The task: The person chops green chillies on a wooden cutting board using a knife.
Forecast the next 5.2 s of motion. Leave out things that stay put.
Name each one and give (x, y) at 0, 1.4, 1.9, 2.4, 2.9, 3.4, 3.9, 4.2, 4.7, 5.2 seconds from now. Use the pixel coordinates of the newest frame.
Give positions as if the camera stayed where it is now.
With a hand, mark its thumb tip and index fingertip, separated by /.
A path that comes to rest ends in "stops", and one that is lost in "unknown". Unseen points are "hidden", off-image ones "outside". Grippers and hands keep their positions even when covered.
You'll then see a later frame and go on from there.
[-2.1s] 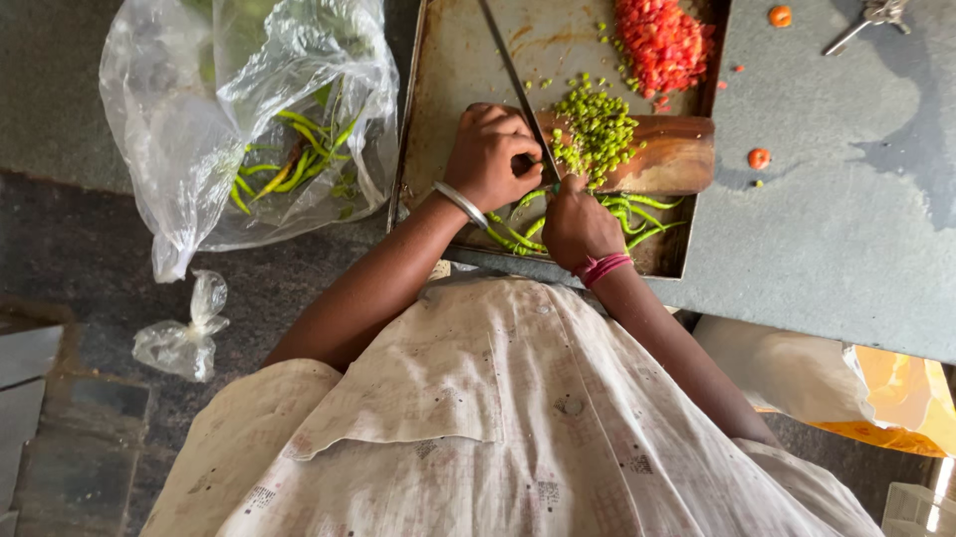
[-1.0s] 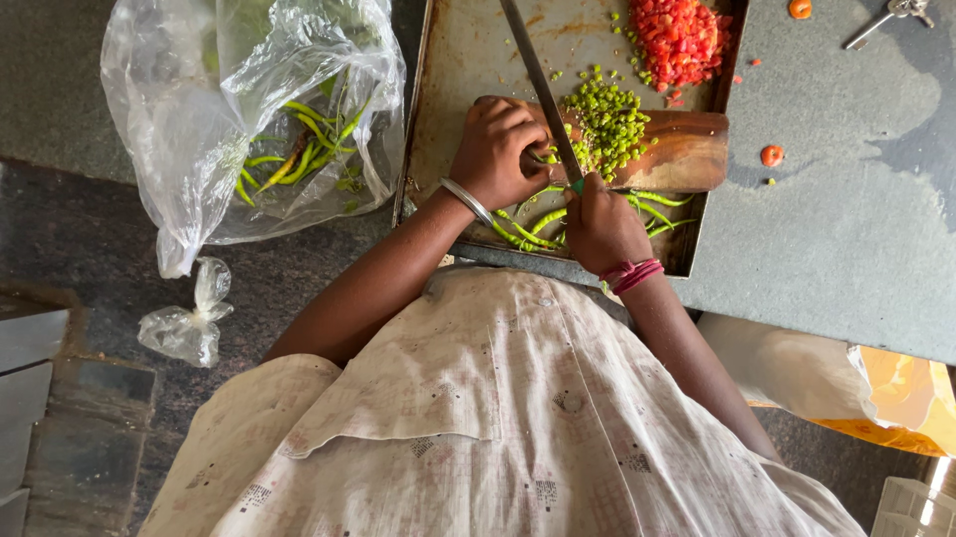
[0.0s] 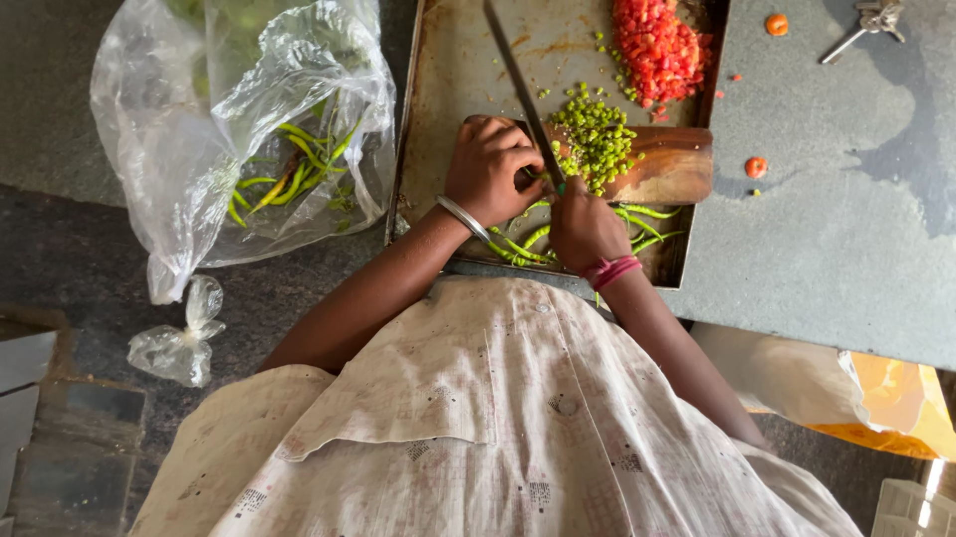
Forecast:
long knife with green handle: (530, 113) (534, 123) (576, 118) (548, 134) (602, 146) (548, 154) (625, 134) (609, 170) (605, 165) (612, 163)
small bunch of green chillies: hidden hidden (494, 211) (494, 211) (494, 211) (494, 211) (522, 266) (519, 252) (496, 196) (525, 161)
left hand: (544, 182)/(536, 172) (537, 179)/(521, 176) outside (479, 63)/(473, 56) outside outside (539, 269)/(542, 252) (530, 258)/(527, 250) (521, 195)/(524, 176) (551, 194)/(548, 164)
right hand: (553, 199)/(573, 198) (557, 215)/(574, 204) (580, 222)/(593, 216) (570, 221)/(586, 220) (589, 247)/(603, 250) (574, 244)/(590, 242) (639, 243)/(655, 242) (635, 260)/(650, 254) (634, 255)/(647, 252) (643, 253)/(652, 250)

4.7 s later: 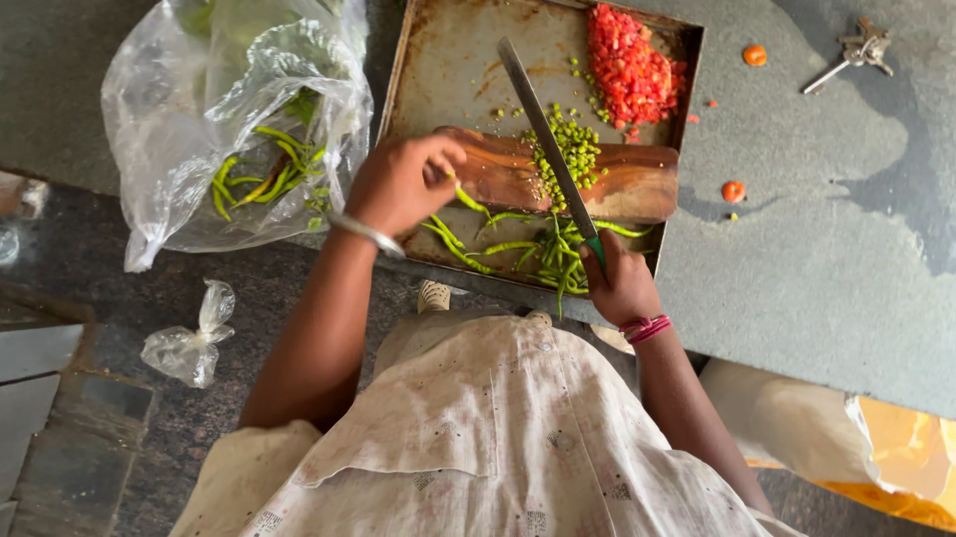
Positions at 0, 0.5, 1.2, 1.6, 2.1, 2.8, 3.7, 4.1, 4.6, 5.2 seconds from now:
long knife with green handle: (554, 161) (559, 158) (533, 133) (527, 125) (528, 134) (530, 138) (524, 122) (525, 124) stops
small bunch of green chillies: (463, 194) (495, 164) (520, 174) (522, 172) (525, 176) (529, 176) (523, 180) stops
left hand: (459, 180)/(462, 162) (499, 186)/(493, 156) (518, 175)/(521, 167) (515, 177)/(519, 168) (512, 176)/(516, 171) (513, 173)/(517, 159) (520, 177)/(512, 173) (522, 180)/(513, 174) (521, 179)/(514, 176) (523, 187)/(503, 179)
right hand: (583, 250)/(598, 249) (588, 247)/(599, 245) (546, 228)/(568, 221) (548, 220)/(564, 215) (545, 210)/(562, 217) (543, 213)/(564, 216) (530, 211)/(550, 212) (529, 219)/(541, 219) (533, 210)/(553, 212) (537, 216)/(554, 219)

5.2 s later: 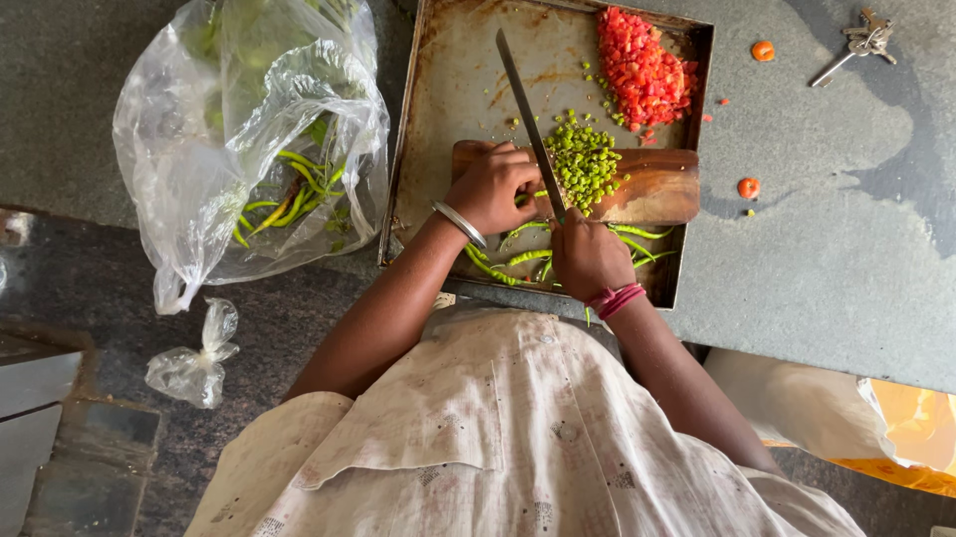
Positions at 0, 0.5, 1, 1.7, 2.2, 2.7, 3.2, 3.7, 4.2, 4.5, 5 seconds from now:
long knife with green handle: (536, 145) (531, 141) (543, 134) (527, 147) (558, 142) (529, 146) (536, 135) (545, 139) (539, 143) (543, 141) (552, 130)
left hand: (539, 201)/(519, 194) (533, 201)/(523, 196) (533, 203)/(522, 200) (539, 206)/(525, 201) (538, 205)/(531, 201) (534, 203)/(526, 201) (544, 209)/(524, 198) (538, 203)/(527, 199) (540, 198)/(541, 189) (538, 203)/(539, 197) (539, 200)/(539, 197)

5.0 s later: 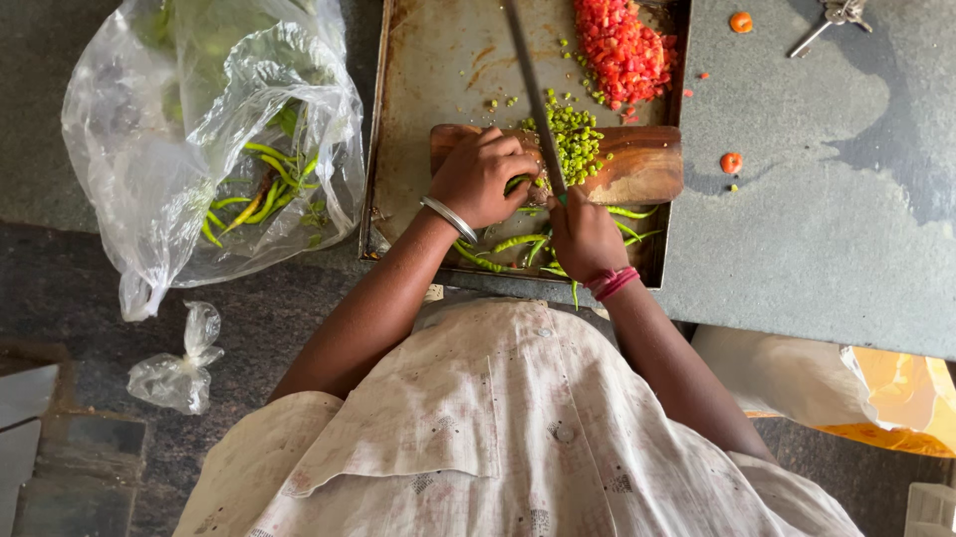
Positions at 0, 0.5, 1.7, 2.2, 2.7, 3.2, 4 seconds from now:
long knife with green handle: (538, 110) (529, 112) (540, 103) (518, 115) (524, 104) (535, 115) (521, 124)
left hand: (528, 185)/(528, 182) (523, 188)/(508, 180) stops

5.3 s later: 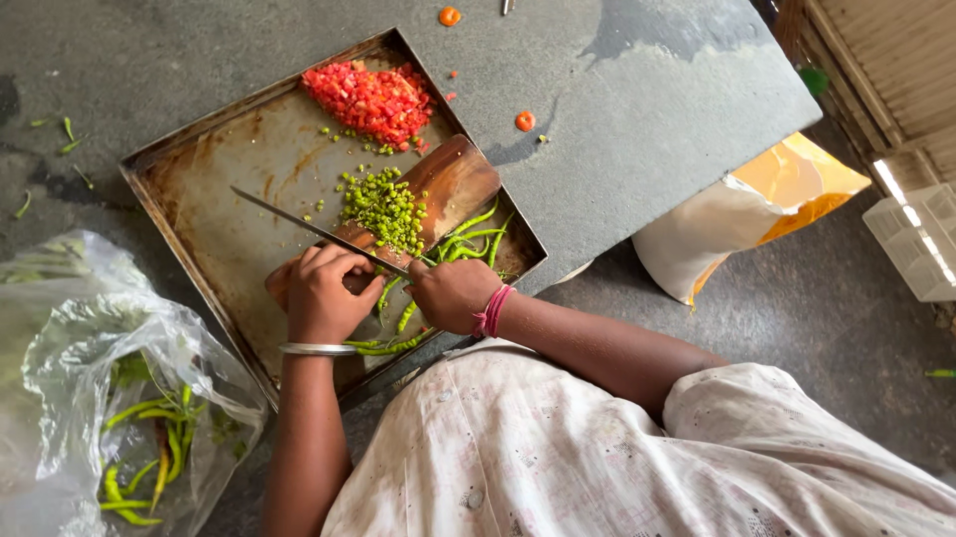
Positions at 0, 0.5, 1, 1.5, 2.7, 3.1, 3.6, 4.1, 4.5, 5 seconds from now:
long knife with green handle: (335, 239) (321, 226) (312, 197) (311, 195) (347, 219) (348, 234) stops
small bunch of green chillies: (361, 272) (344, 264) hidden hidden (375, 266) (376, 274) stops
left hand: (378, 277)/(367, 271) (354, 266)/(346, 259) (340, 244)/(334, 241) (333, 234)/(325, 233) (376, 281)/(358, 283) (380, 283)/(364, 289) (385, 282)/(368, 291) (388, 281)/(369, 293) (381, 285)/(370, 283) (383, 286)/(369, 291)
right hand: (410, 293)/(423, 275) (391, 284)/(408, 271) (374, 273)/(396, 267) (373, 268)/(396, 260) (416, 285)/(431, 278) (419, 289)/(433, 279) (410, 291)/(431, 288) stops

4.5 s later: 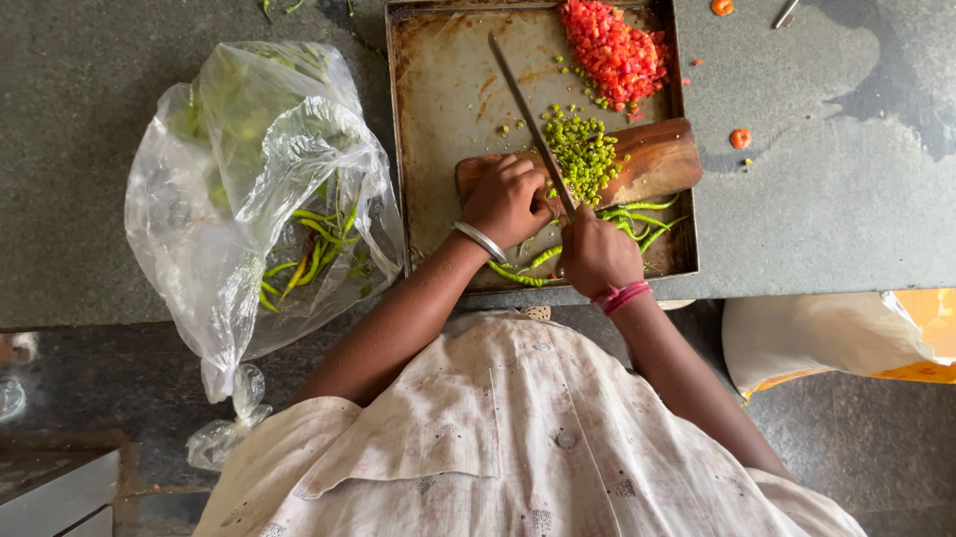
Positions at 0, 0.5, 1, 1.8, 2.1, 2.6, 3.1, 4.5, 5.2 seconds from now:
long knife with green handle: (538, 140) (541, 140) (541, 149) (533, 159) (556, 123) (534, 186) (565, 145) (562, 159) (564, 190)
left hand: (544, 201)/(537, 194) (543, 203)/(530, 201) (539, 203)/(528, 200) (540, 200)/(529, 199) (539, 202)/(528, 200) (463, 123)/(454, 124) (518, 155)/(511, 162) (546, 191)/(537, 191) outside
right hand: (563, 227)/(580, 227) (563, 221)/(581, 226) (563, 225)/(580, 229) (558, 233)/(571, 230) (572, 223)/(586, 229) (575, 251)/(583, 244) (589, 223)/(603, 224) (584, 241)/(599, 246) (586, 232)/(598, 220)

